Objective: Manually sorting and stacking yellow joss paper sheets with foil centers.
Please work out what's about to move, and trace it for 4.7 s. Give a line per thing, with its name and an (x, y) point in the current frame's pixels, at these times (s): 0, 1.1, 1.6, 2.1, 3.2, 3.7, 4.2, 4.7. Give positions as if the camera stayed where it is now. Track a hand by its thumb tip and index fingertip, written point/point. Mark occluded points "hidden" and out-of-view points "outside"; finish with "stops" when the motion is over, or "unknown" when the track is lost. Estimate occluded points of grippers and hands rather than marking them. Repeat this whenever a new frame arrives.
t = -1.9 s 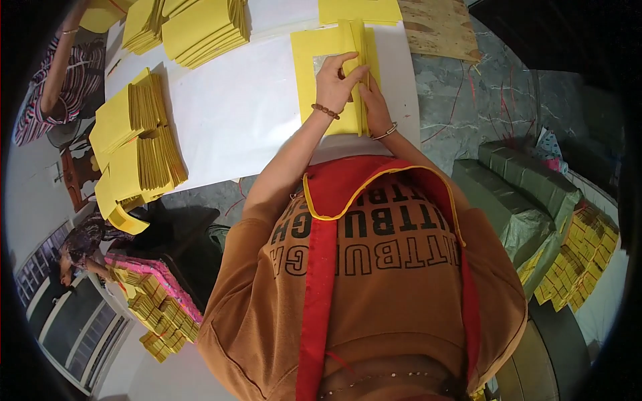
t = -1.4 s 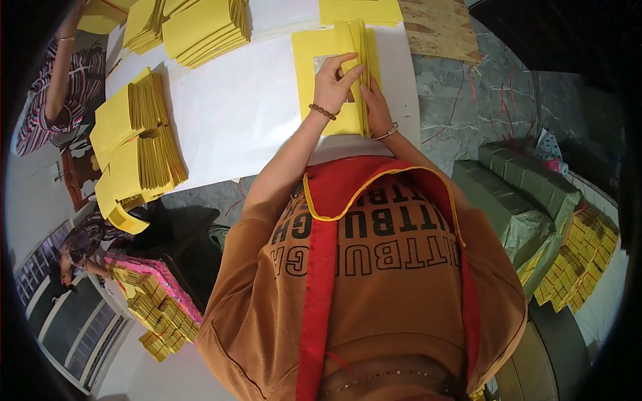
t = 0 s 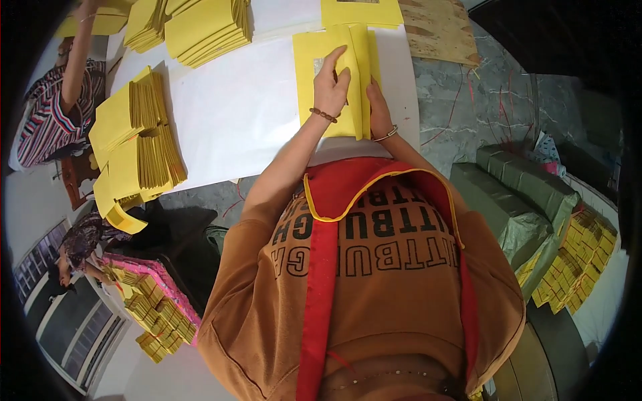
left hand: (345, 66)/(344, 55) (344, 72)/(343, 67) (353, 73)/(352, 56) (358, 72)/(355, 60) (345, 76)/(343, 73) (360, 75)/(353, 63) stops

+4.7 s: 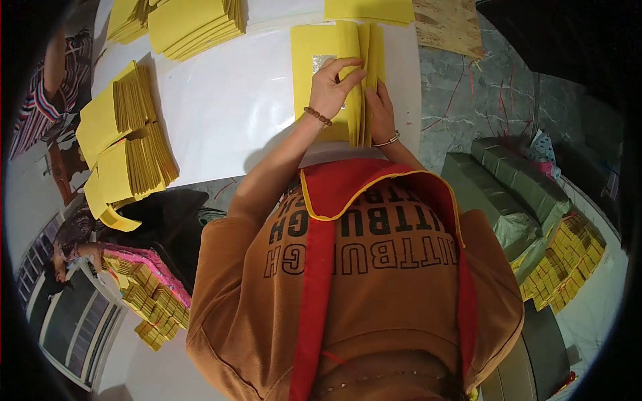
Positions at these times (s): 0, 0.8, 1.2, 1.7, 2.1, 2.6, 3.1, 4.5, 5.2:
bundle of yellow joss paper: (338, 81) (338, 82) (337, 83) (336, 82) (336, 81) (335, 82) (338, 83) (344, 99) (342, 100)
left hand: (363, 74)/(359, 62) (366, 73)/(362, 65) (354, 71)/(352, 68) (349, 69)/(354, 61) (363, 76)/(357, 67) (350, 72)/(349, 71) (339, 68)/(336, 53) (312, 100)/(309, 99) (339, 102)/(334, 80)
right hand: (369, 89)/(367, 73) (371, 88)/(364, 76) (371, 90)/(362, 76) (364, 94)/(364, 73) (363, 94)/(363, 72) (363, 90)/(369, 68) (363, 84)/(355, 72) (375, 106)/(378, 92) (373, 103)/(385, 80)

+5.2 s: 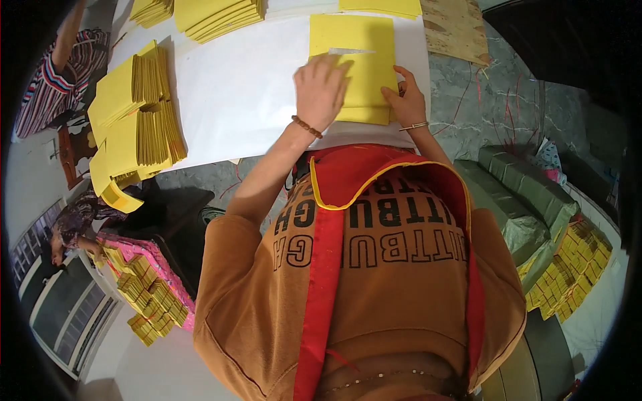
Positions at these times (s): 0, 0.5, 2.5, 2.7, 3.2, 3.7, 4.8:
bundle of yellow joss paper: (354, 81) (353, 82) (222, 2) (219, 0) (212, 1) stops
left hand: (351, 84)/(347, 62) (365, 103)/(366, 74) (234, 32)/outside (227, 29)/outside (306, 67)/(294, 51) (318, 78)/(309, 59) (377, 63)/(367, 49)
right hand: (383, 91)/(395, 70) (379, 100)/(399, 77) (400, 91)/(405, 76) (403, 84)/(409, 68) (402, 83)/(404, 69) (396, 79)/(399, 67) (373, 78)/(374, 61)

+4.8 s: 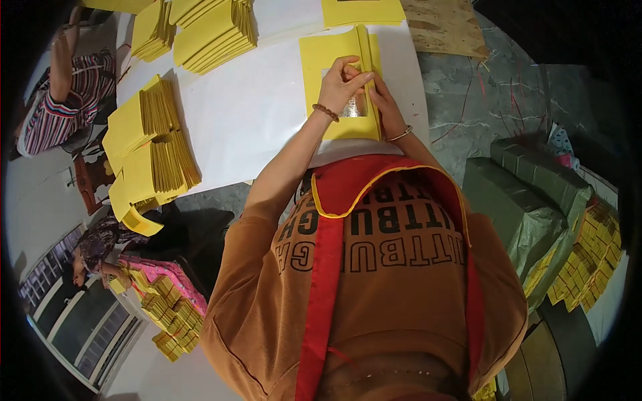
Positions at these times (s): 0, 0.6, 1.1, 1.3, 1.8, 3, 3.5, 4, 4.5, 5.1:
left hand: (369, 76)/(358, 63) (371, 80)/(357, 56) (359, 77)/(350, 59) (354, 76)/(346, 58) (376, 82)/(361, 59) (358, 75)/(362, 65) (363, 79)/(364, 65) (360, 83)/(365, 66) (356, 77)/(358, 59) (369, 79)/(357, 62)
right hand: (367, 91)/(367, 73) (350, 113)/(371, 71) (354, 111)/(371, 71) (356, 112)/(371, 70) (354, 113)/(373, 71) (356, 114)/(373, 72) (355, 111)/(372, 71) (354, 114)/(373, 74) (350, 114)/(371, 70) (346, 119)/(371, 72)

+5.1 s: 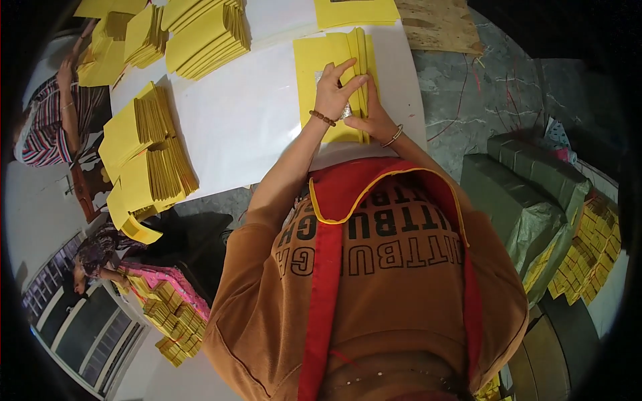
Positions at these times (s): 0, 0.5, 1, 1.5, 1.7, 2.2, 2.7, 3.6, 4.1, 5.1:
left hand: (365, 81)/(353, 63) (354, 78)/(349, 75) (345, 75)/(344, 70) (367, 80)/(353, 62) (364, 81)/(352, 63) (347, 79)/(345, 70) (368, 81)/(355, 62) (368, 83)/(355, 63) (357, 78)/(353, 61) (367, 84)/(356, 64)

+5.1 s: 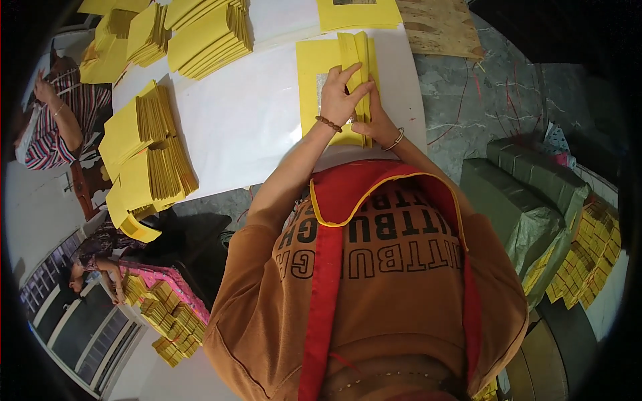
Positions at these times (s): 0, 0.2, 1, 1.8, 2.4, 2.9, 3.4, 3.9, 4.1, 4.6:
bundle of yellow joss paper: (341, 89) (341, 89) (342, 93) (342, 113) (343, 114) (336, 87) stops
left hand: (369, 87)/(358, 67) (366, 87)/(357, 68) (330, 74)/(332, 58) (319, 130)/(329, 114) (317, 135)/(328, 120) (311, 104)/(309, 101) (313, 106)/(290, 82) (346, 103)/(347, 83) (349, 105)/(346, 84) (341, 115)/(345, 94)
right hand: (349, 127)/(370, 77) (351, 127)/(370, 76) (367, 90)/(365, 80) (381, 134)/(366, 118) (380, 130)/(364, 120) (367, 99)/(369, 88) (366, 98)/(368, 80) (364, 101)/(366, 81) (354, 107)/(358, 79) (348, 110)/(342, 93)

